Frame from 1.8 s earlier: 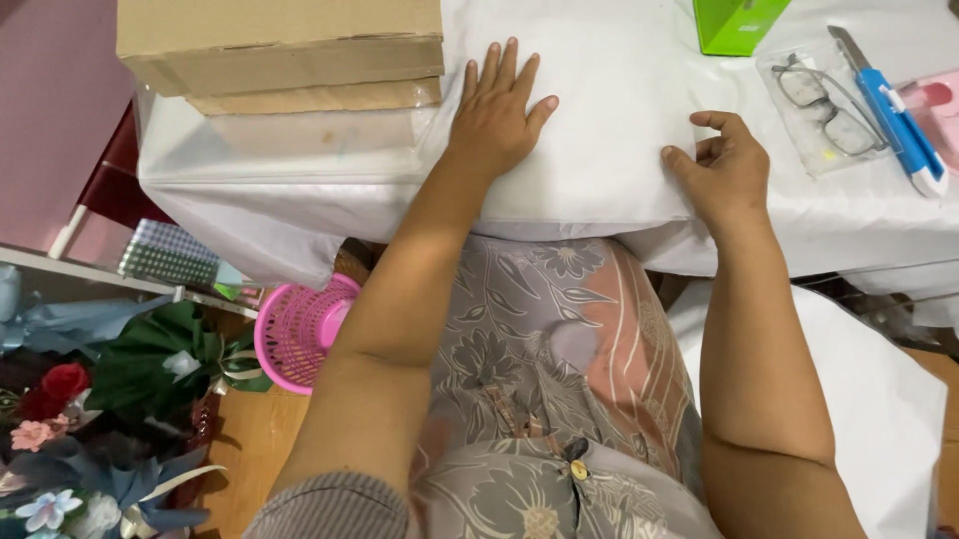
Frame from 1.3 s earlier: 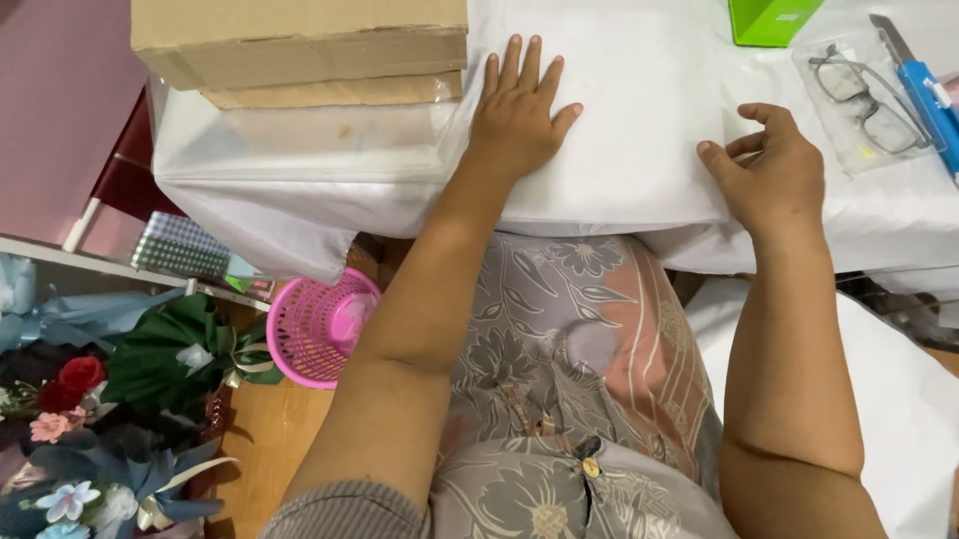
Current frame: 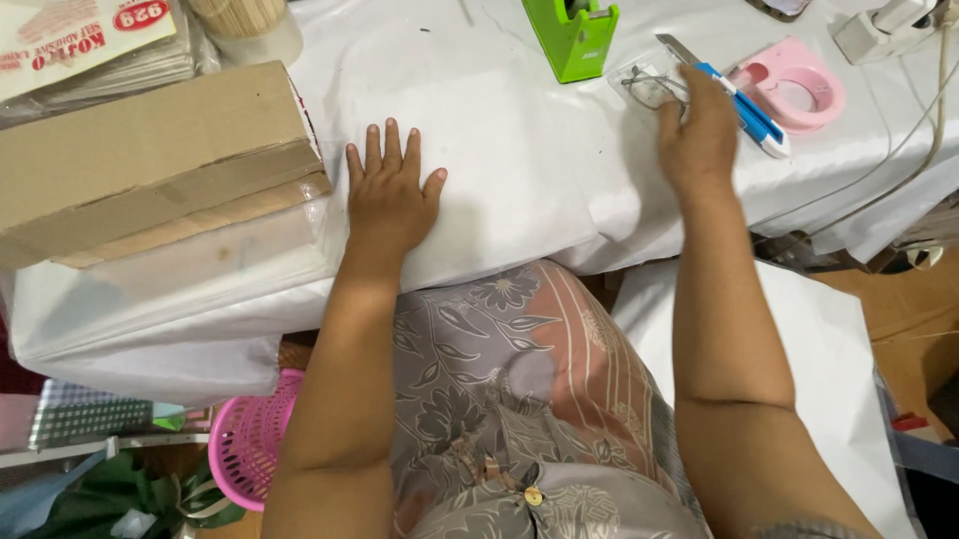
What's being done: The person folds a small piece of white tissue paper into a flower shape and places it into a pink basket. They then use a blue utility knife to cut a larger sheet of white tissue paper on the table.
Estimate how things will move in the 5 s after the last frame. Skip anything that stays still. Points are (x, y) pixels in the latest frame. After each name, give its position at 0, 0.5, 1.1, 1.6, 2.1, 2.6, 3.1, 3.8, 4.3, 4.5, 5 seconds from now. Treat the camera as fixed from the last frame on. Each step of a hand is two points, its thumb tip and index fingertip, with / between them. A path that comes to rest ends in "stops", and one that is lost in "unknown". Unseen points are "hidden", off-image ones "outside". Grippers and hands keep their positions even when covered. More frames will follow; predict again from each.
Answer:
blue utility knife: (731, 99) (719, 90) (772, 113) (628, 308) (598, 312) (594, 274) (608, 273) stops
white tissue paper sheet: (472, 157) (472, 157) (472, 157) (472, 157) (472, 157) (472, 157) (483, 191) (485, 194) (481, 194) (478, 188) (481, 184)
left hand: (441, 172)/(414, 131) (440, 169)/(412, 129) (442, 170)/(413, 129) (437, 170)/(406, 131) (435, 165)/(408, 127) (438, 166)/(410, 131) (459, 172)/(409, 132) (463, 185)/(421, 135) (471, 186)/(438, 127) (472, 188)/(450, 119) (482, 191)/(456, 160)
right hand: (671, 96)/(681, 63) (739, 138)/(741, 98) (790, 141)/(791, 150) (632, 343)/(643, 341) (601, 339)/(612, 341) (603, 289)/(605, 294) (602, 314)/(626, 280) (615, 308)/(632, 271) stops

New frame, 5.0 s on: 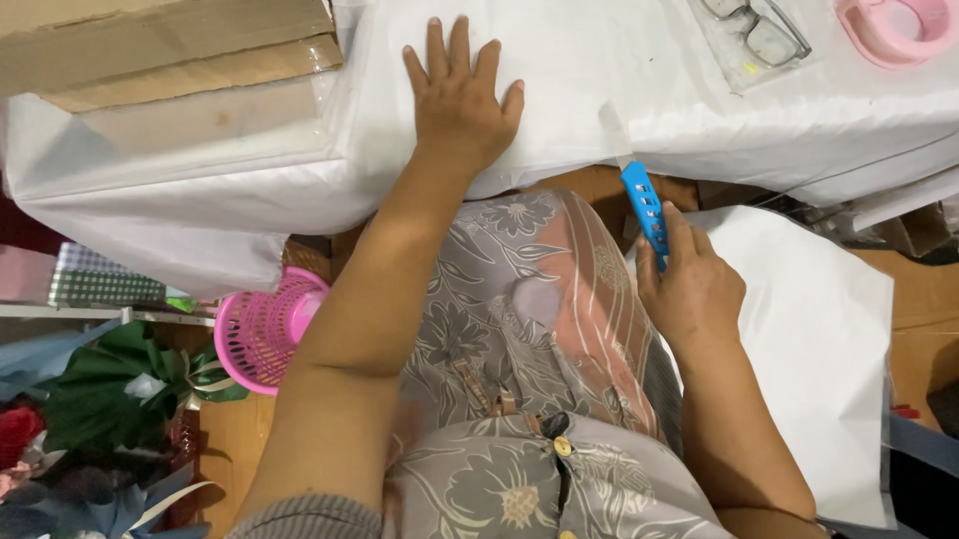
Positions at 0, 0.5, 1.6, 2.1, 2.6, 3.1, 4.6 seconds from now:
blue utility knife: (646, 207) (632, 190) (662, 171) (661, 143) (647, 115) (651, 103) (632, 42)
white tissue paper sheet: (517, 87) (515, 93) (517, 90) (518, 82) (514, 76) (512, 72) (494, 49)
left hand: (518, 89)/(494, 48) (536, 92)/(506, 30) stops
right hand: (644, 243)/(670, 204) (632, 233)/(648, 186) (672, 209)/(680, 178) (670, 175)/(682, 151) (654, 142)/(660, 112) (665, 136)/(674, 105) (636, 66)/(645, 34)

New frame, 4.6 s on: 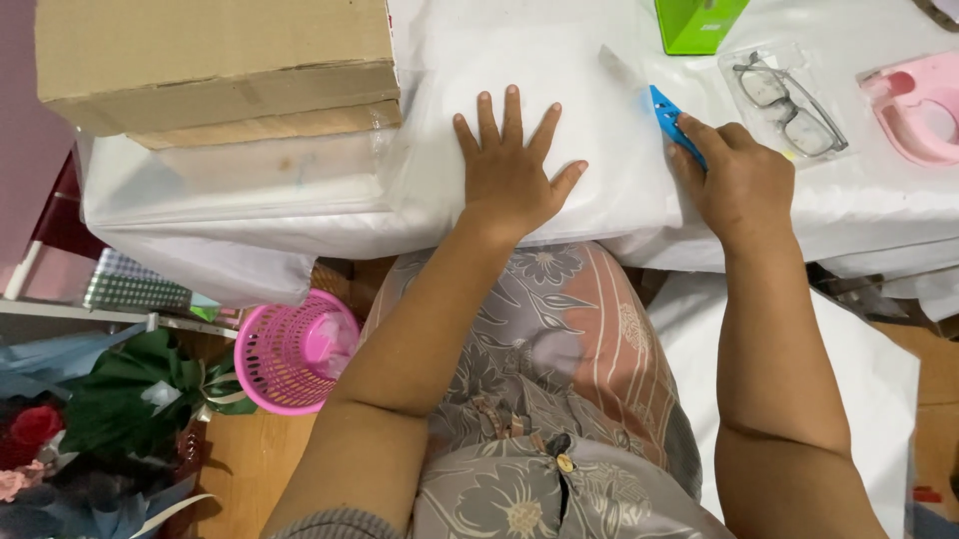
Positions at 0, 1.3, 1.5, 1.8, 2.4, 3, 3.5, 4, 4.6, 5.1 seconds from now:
blue utility knife: (673, 123) (672, 88) (668, 77) (684, 85) (684, 68) (686, 58) (898, 31) (849, 97) (857, 112) (857, 112)
left hand: (583, 164)/(554, 105) (581, 164)/(551, 106) (580, 164)/(552, 108) (581, 164)/(552, 108) (580, 164)/(552, 109) (580, 166)/(552, 110) (580, 165)/(552, 108) (577, 169)/(550, 113) (548, 174)/(540, 124) (476, 239)/(484, 206)
right hand: (675, 145)/(686, 118) (678, 115)/(691, 84) (672, 106)/(686, 74) (697, 114)/(706, 82) (700, 98)/(705, 68) (694, 87)/(707, 59) (881, 67)/(920, 34) (860, 110)/(865, 108) (601, 250)/(609, 187) (629, 229)/(625, 211)

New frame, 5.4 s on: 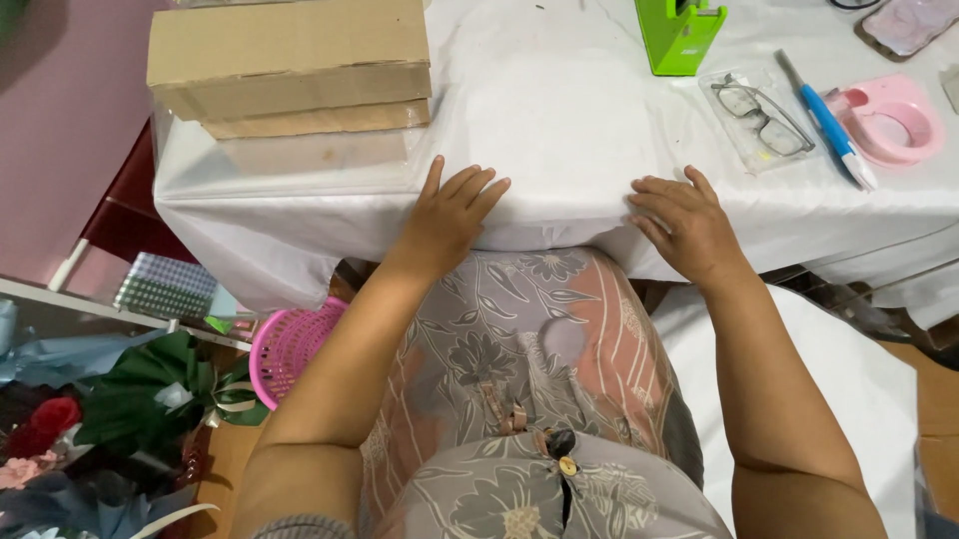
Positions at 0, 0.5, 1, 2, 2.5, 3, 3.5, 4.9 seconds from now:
white tissue paper sheet: (554, 123) (557, 127) (557, 135) (571, 162) (579, 164) (582, 158) (577, 161) (550, 167)
left hand: (475, 225)/(507, 181) (480, 213)/(493, 202) (480, 216)/(480, 212) (505, 197)/(466, 115) (512, 191)/(472, 122) (521, 202)/(485, 133) (532, 202)/(517, 181) (525, 210)/(526, 196)
right hand: (634, 218)/(634, 201) (649, 215)/(646, 200) (640, 226)/(642, 204) (654, 137)/(679, 90) (662, 139)/(683, 97) (665, 140)/(658, 127) (660, 142)/(655, 132) (602, 197)/(602, 192)

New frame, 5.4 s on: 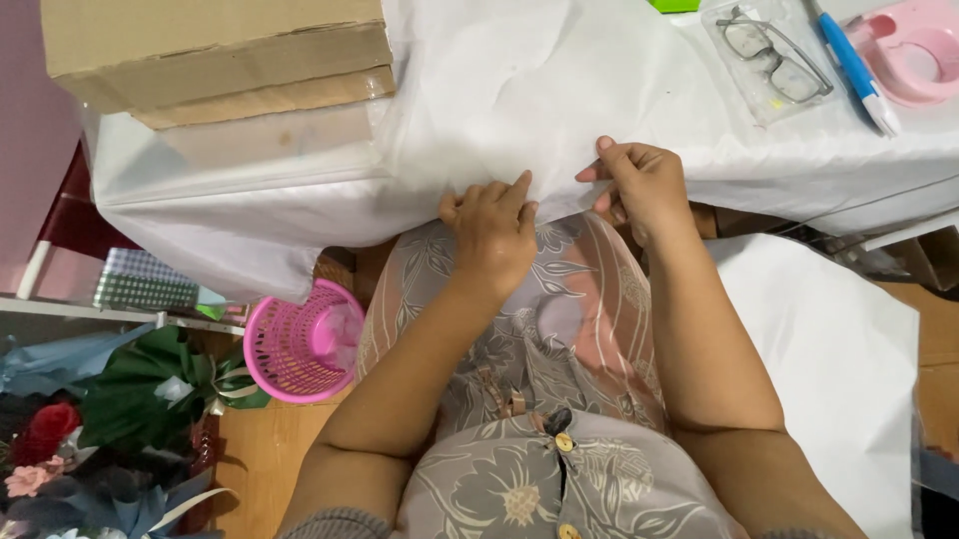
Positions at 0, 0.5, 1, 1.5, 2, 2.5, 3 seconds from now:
left hand: (532, 205)/(529, 179) (528, 178)/(487, 131) (514, 171)/(512, 171) (539, 196)/(529, 200) (542, 147)/(563, 130) (538, 95)/(547, 68) (510, 51)/(517, 22)
right hand: (601, 141)/(593, 164) (612, 130)/(611, 141) (602, 122)/(603, 114) (607, 118)/(610, 117) (596, 124)/(610, 109) (594, 122)/(610, 99) (594, 100)/(610, 65)

